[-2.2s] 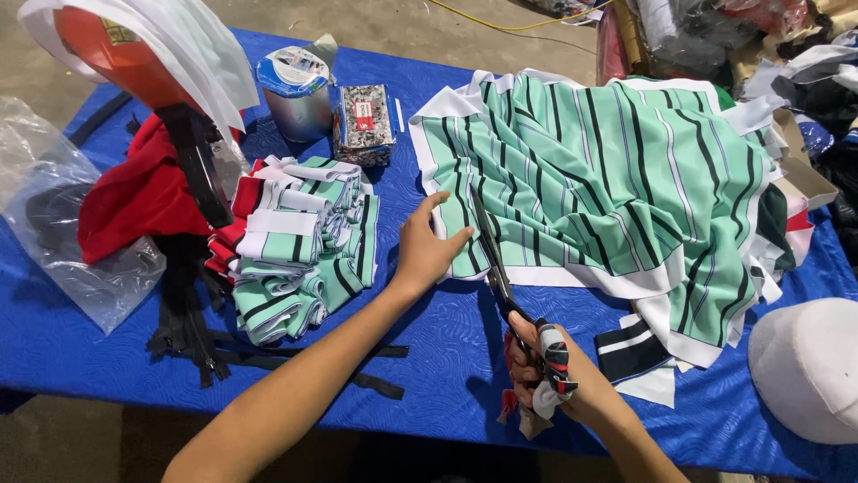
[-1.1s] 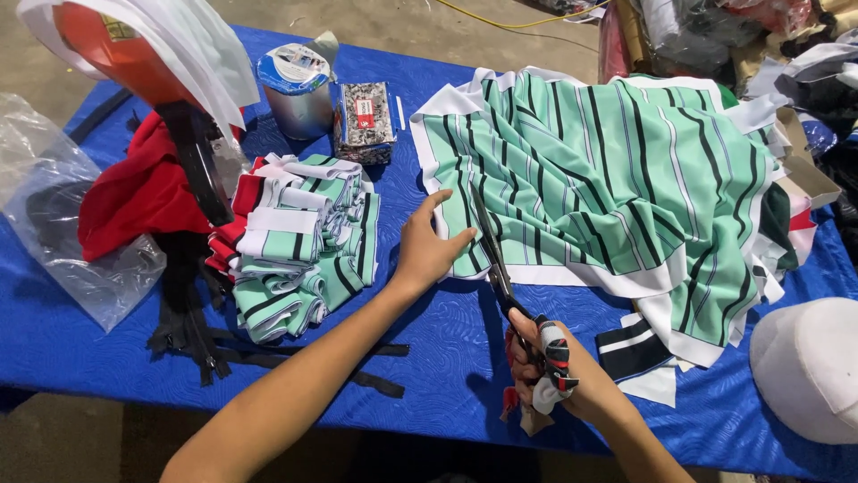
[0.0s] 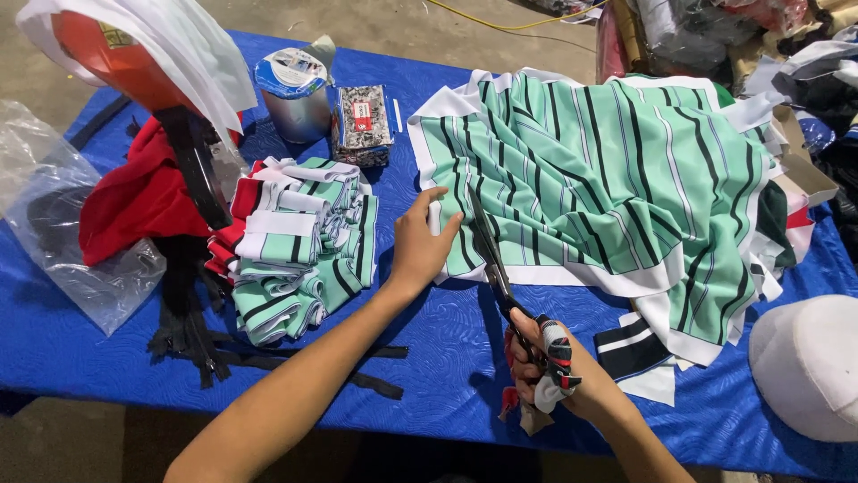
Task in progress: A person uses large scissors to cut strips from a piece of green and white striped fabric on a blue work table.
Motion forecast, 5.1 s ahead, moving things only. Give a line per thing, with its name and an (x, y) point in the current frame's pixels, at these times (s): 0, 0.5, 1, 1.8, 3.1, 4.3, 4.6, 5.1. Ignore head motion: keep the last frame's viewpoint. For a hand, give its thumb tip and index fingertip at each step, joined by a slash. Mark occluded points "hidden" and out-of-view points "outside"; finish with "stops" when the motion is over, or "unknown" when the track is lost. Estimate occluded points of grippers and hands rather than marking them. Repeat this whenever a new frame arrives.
left hand: (459, 215)/(447, 191) (458, 211)/(434, 176) (461, 219)/(461, 191) (465, 226)/(461, 210) (472, 227)/(463, 214) stops

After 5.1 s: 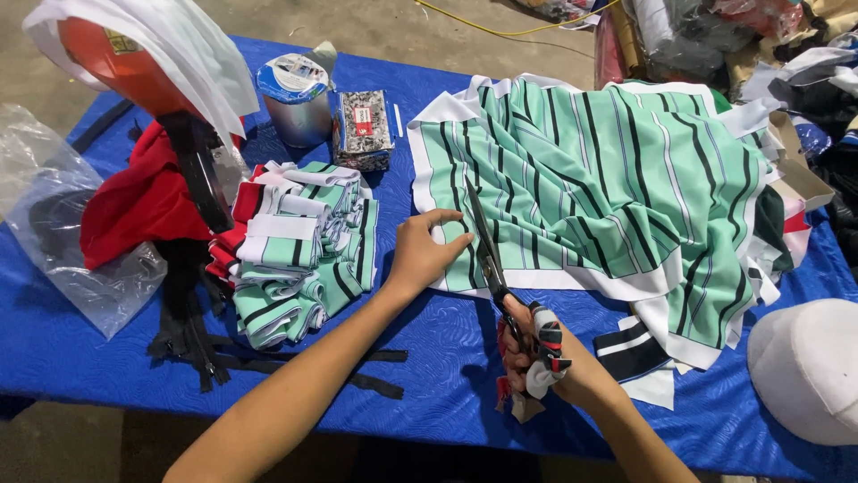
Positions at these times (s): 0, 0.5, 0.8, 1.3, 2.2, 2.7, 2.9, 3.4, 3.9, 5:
large black scissors with cloth-wrapped handles: (500, 291) (499, 289) (498, 289) (499, 286) (500, 281) (498, 277) (496, 276) (548, 312) (598, 203) (599, 203)
left hand: (471, 234)/(464, 217) (471, 235)/(463, 216) (472, 235)/(465, 216) (471, 235)/(464, 217) (471, 240)/(464, 215) (471, 239)/(464, 216) (469, 239)/(464, 218) (419, 214)/(428, 196) (500, 261)/(503, 251) (457, 273)/(459, 242)
right hand: (503, 300)/(520, 348) (501, 297)/(517, 348) (500, 296)/(517, 345) (501, 293)/(519, 342) (508, 289)/(520, 337) (509, 282)/(523, 330) (509, 282)/(525, 329) (586, 331)/(589, 378) (662, 221)/(622, 272) (629, 212)/(587, 250)

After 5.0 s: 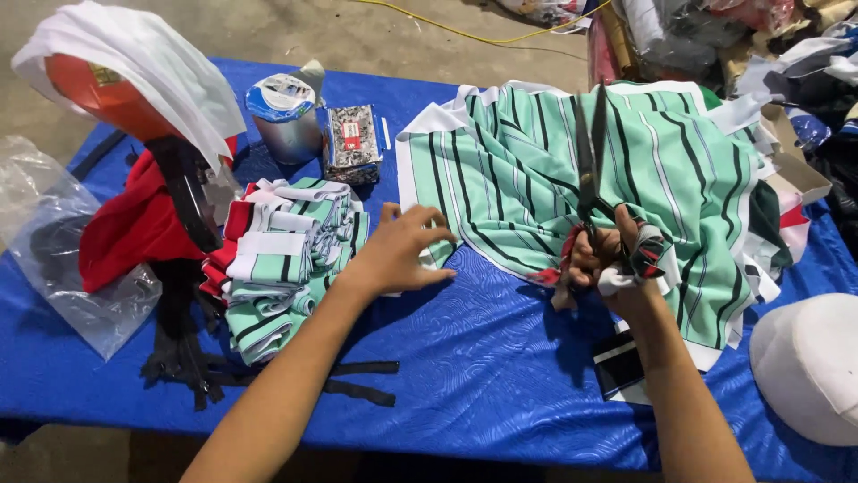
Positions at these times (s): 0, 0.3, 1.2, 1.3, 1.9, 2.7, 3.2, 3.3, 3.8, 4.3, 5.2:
large black scissors with cloth-wrapped handles: (590, 204) (549, 242) (518, 306) (514, 297) (511, 303) (504, 298) (503, 298) (505, 298) (507, 300) (500, 296) (497, 296)
left hand: (448, 279)/(450, 247) (442, 229)/(444, 226) (455, 232)/(456, 222) (456, 243)/(460, 230) (456, 247)/(453, 219) (464, 251)/(466, 224) (466, 238)/(461, 218) (471, 247)/(465, 218) (459, 249)/(460, 227) (447, 237)/(458, 225) (452, 243)/(460, 233)
right hand: (619, 212)/(579, 251) (598, 242)/(563, 300) (547, 314)/(544, 381) (532, 301)/(531, 364) (513, 321)/(537, 378) (504, 316)/(528, 369) (505, 316)/(529, 370) (508, 315)/(530, 368) (515, 313)/(529, 366) (504, 314)/(521, 365) (499, 312)/(520, 368)

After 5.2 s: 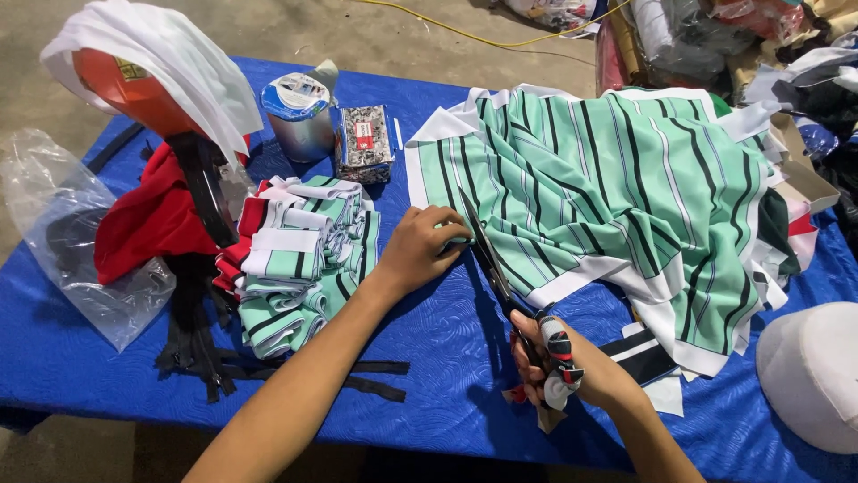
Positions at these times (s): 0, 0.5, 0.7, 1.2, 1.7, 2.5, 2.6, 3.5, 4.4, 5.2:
left hand: (461, 247)/(470, 237) (453, 241)/(463, 236) (457, 251)/(465, 239) (461, 252)/(467, 240) (462, 252)/(468, 241) (476, 267)/(449, 216) (468, 269)/(457, 220) (461, 250)/(469, 241) stops
right hand: (509, 316)/(530, 370) (514, 314)/(536, 368) (511, 312)/(535, 365) (510, 313)/(532, 366) (509, 316)/(534, 362) (512, 313)/(536, 362) (514, 314)/(538, 362) (506, 314)/(533, 363) (497, 312)/(522, 365) (492, 308)/(516, 360)

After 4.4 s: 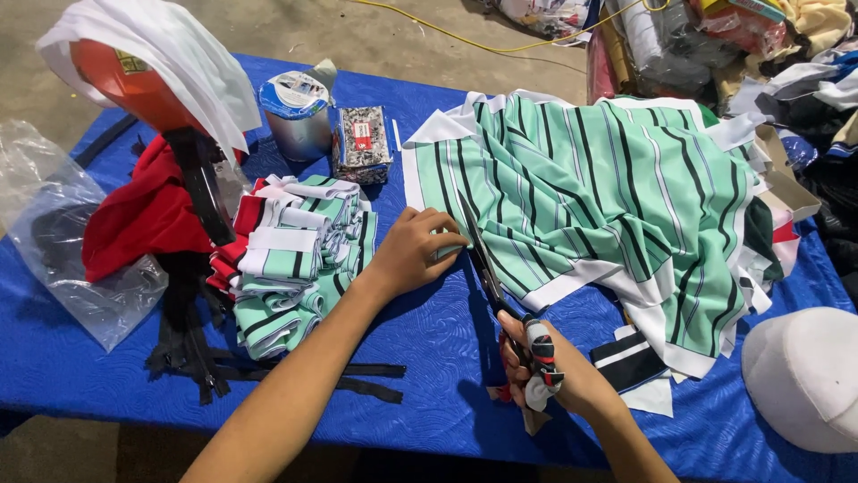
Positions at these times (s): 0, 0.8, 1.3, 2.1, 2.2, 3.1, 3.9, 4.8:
large black scissors with cloth-wrapped handles: (495, 297) (493, 293) (492, 291) (489, 285) (488, 285) (487, 274) (489, 274) (491, 280)
left hand: (458, 253)/(467, 245) (459, 253)/(466, 246) (459, 255)/(468, 248) (460, 256)/(467, 248) (460, 256)/(468, 249) (462, 256)/(465, 251) (435, 233)/(427, 222) (444, 232)/(439, 216)
right hand: (496, 314)/(519, 367) (491, 310)/(514, 362) (491, 307)/(513, 360) (484, 298)/(507, 347) (484, 301)/(507, 347) (479, 289)/(496, 342) (480, 289)/(498, 338) (490, 295)/(490, 342)

